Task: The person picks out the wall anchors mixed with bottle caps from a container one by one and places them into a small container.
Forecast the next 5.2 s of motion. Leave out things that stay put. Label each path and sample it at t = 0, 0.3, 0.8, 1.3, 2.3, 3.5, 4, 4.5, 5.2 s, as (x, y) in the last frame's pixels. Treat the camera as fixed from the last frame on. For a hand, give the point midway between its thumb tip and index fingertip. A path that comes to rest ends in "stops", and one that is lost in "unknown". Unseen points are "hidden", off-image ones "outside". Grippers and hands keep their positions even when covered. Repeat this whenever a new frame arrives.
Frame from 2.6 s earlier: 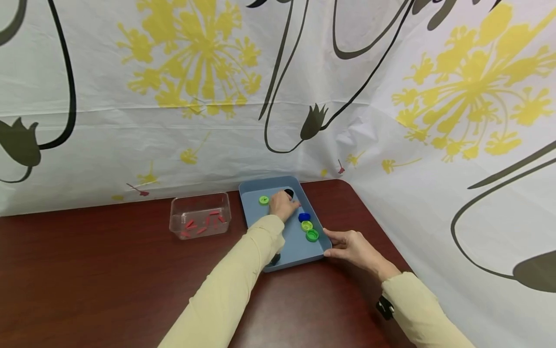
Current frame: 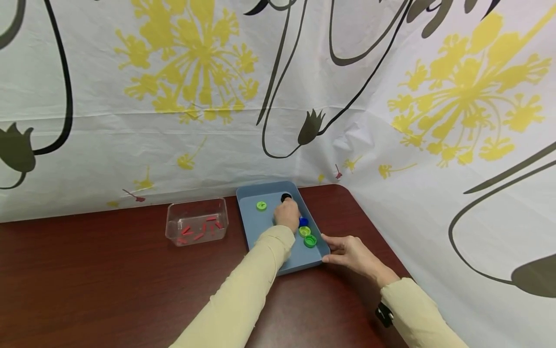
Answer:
small red wall anchor: hidden hidden hidden hidden (291, 197) (264, 192) (245, 193) (220, 200) (194, 207)
left hand: (299, 209) (300, 209) (300, 209) (298, 210) (298, 201) (273, 192) (254, 194) (230, 198) (204, 207)

